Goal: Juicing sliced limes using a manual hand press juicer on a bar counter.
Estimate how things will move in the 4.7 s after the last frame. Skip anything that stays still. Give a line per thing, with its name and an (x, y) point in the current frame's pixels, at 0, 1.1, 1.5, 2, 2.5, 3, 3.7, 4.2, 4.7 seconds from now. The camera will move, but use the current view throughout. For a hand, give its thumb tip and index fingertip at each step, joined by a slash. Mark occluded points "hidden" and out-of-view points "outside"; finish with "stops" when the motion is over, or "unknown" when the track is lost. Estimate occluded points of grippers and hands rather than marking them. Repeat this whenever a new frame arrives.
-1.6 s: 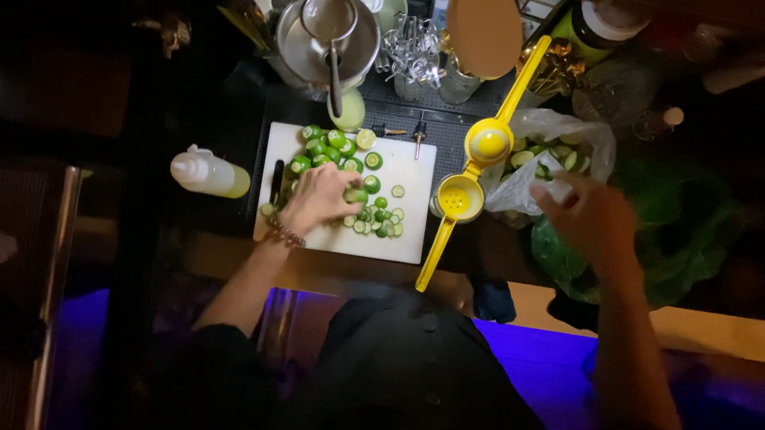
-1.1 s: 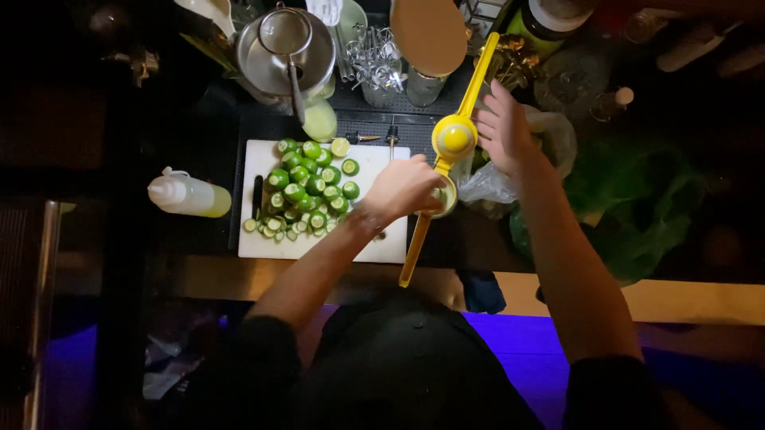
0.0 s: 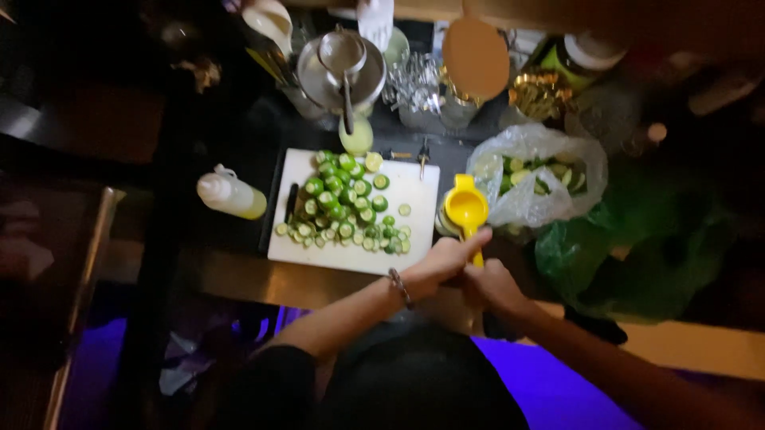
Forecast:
yellow hand press juicer: (467, 217) (461, 205) stops
left hand: (484, 238)/(476, 263) (377, 206)/(387, 199) (345, 214)/(355, 201) (343, 217)/(361, 199) (348, 222)/(356, 207) (362, 213)/(362, 204) (379, 230)/(377, 212) (447, 224)/(443, 210) (437, 206)/(442, 202)
right hand: (461, 269)/(462, 283) (462, 222)/(482, 215) (538, 196)/(558, 193) (520, 217)/(535, 208) (515, 233)/(527, 222) (513, 235)/(524, 223) (506, 234)/(518, 223) (517, 111)/(513, 114) (512, 131)/(497, 133)

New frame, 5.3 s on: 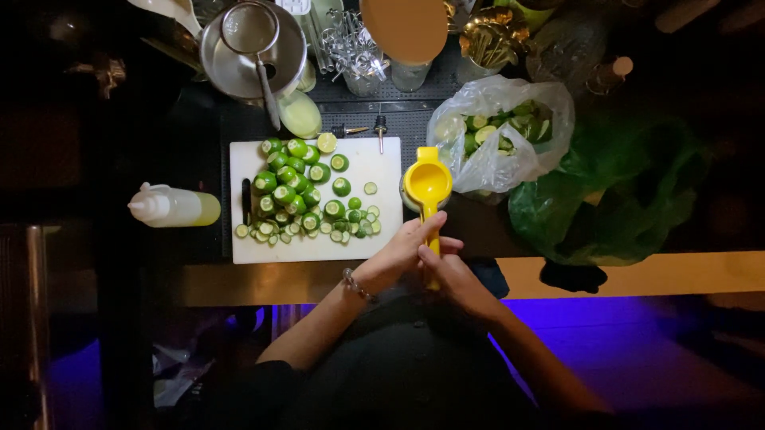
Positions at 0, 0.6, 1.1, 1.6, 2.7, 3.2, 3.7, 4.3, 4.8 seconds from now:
yellow hand press juicer: (428, 191) (431, 180) (427, 179) (427, 179) (439, 183) (433, 204) (437, 203) (435, 244) (439, 199)
trimmed green lime: (341, 186) (341, 186) (341, 185) (341, 183) (431, 198) hidden hidden hidden hidden
left hand: (440, 216)/(443, 228) (427, 223)/(430, 239) (341, 189)/(347, 186) (340, 189)/(334, 181) (407, 184)/(408, 189) (439, 230)/(440, 242) (438, 216)/(445, 237) (445, 214)/(475, 227) (448, 217)/(471, 225)
right hand: (424, 253)/(416, 269) (455, 182)/(460, 180) (418, 197)/(437, 188) (499, 154)/(523, 134) (488, 98)/(479, 106) (501, 321)/(474, 291) unknown

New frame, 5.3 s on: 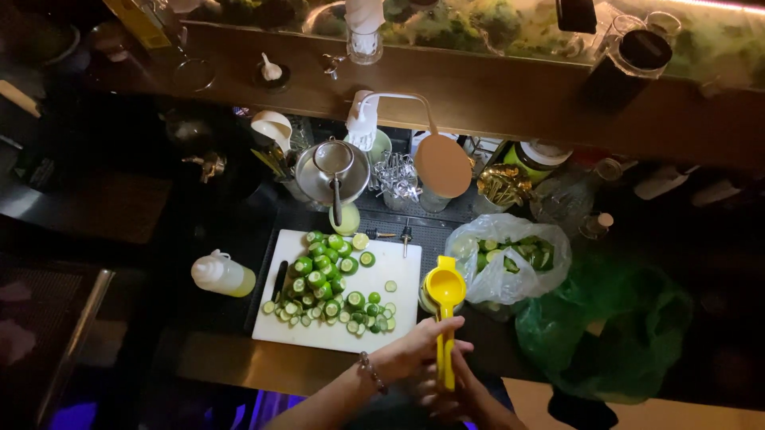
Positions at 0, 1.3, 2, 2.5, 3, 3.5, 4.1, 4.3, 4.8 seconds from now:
yellow hand press juicer: (445, 296) (444, 273) (442, 269) (442, 269) (446, 274) (440, 290) (447, 278) (448, 275) (441, 285)
trimmed green lime: (348, 265) (348, 265) (343, 257) (436, 280) (442, 292) hidden hidden hidden hidden
left hand: (457, 321)/(459, 338) (444, 314)/(446, 329) (341, 258)/(343, 253) (432, 298)/(443, 277) (445, 282)/(440, 279) (419, 303)/(445, 330) (456, 302)/(453, 335) (456, 297)/(447, 332) (448, 310)/(443, 333)
right hand: (454, 352)/(427, 375) (433, 294)/(445, 286) (503, 259)/(520, 249) (495, 224)/(500, 215) (491, 194)/(480, 191) (439, 342)/(435, 311) (452, 330)/(434, 345) (439, 334)/(430, 343) (427, 345)/(429, 348)

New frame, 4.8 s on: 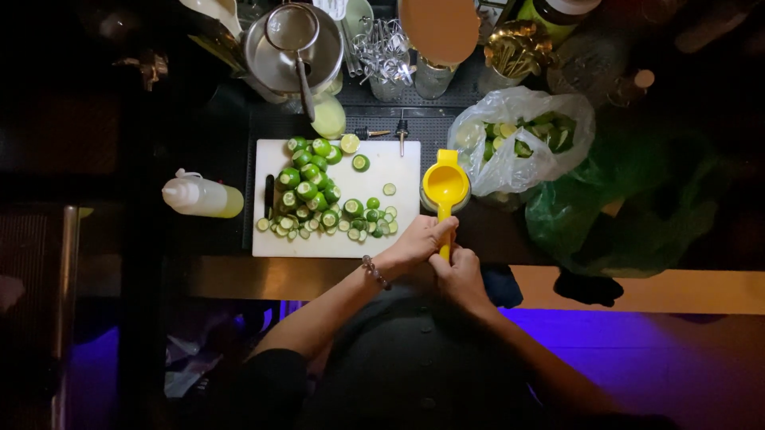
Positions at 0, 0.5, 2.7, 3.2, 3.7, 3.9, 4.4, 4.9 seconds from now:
yellow hand press juicer: (446, 193) (452, 183) (467, 190) (444, 189) (458, 202) (471, 203) (439, 189) (444, 195)
left hand: (455, 218)/(450, 242) (445, 219)/(446, 238) (388, 185)/(409, 198) (415, 196)/(422, 218) (406, 217)/(417, 221) (416, 216)/(413, 245) (404, 214)/(407, 231) (341, 185)/(334, 160)
right hand: (433, 255)/(435, 257) (490, 197)/(477, 191) (443, 269)/(439, 243) (399, 260)/(390, 256) (405, 282)/(410, 280) (457, 216)/(439, 212) (422, 206)/(434, 201) (428, 216)/(446, 201)

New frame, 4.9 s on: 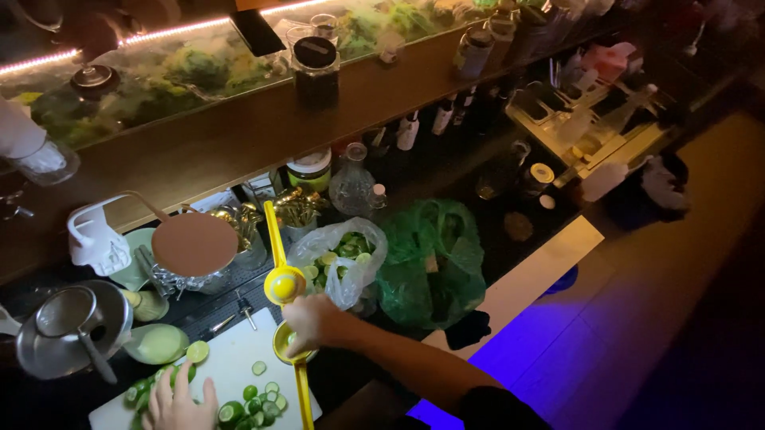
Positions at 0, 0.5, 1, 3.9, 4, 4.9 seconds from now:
trimmed green lime: (183, 373) (180, 374) (239, 349) hidden hidden hidden
left hand: (209, 381)/(189, 363) (185, 376)/(170, 365) (245, 360)/(231, 343) (289, 352)/(314, 364) (280, 358)/(315, 353) (308, 396)/(303, 365)
right hand: (297, 353)/(305, 329) (341, 262)/(352, 254) (323, 295)/(332, 281) (327, 397)/(329, 407) (318, 373)/(321, 385) (299, 343)/(307, 329)

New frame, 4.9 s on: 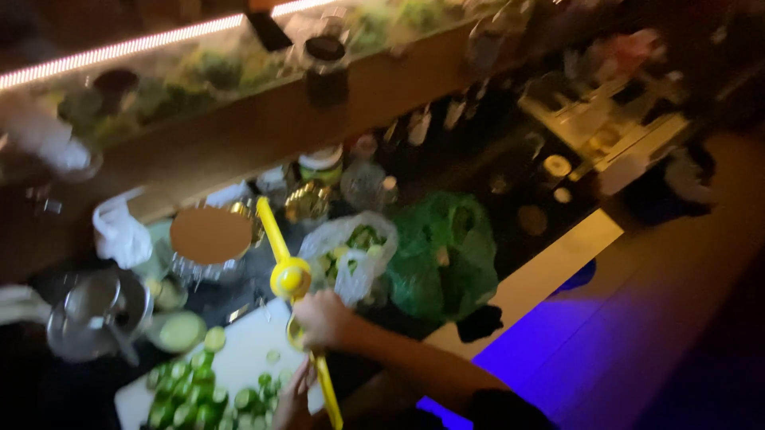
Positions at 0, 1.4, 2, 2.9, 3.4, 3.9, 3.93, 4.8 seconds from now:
yellow hand press juicer: (300, 317) (298, 327) (308, 333) (307, 332) (310, 335) (289, 316) stops
trimmed green lime: hidden (299, 350) (316, 344) hidden hidden (306, 321) (308, 321) hidden
left hand: (314, 391)/(310, 361) (311, 351)/(299, 333) (273, 375)/(284, 388) (323, 339)/(332, 352) (323, 343)/(334, 361) (317, 343)/(330, 350) (317, 344)/(331, 350) (206, 370)/(190, 367)
right hand: (305, 339)/(313, 325) (315, 291)/(306, 280) (277, 282)/(283, 272) (326, 404)/(332, 410) (338, 404)/(335, 400) (292, 321)/(305, 312) (294, 329)/(308, 315) (339, 277)/(351, 258)

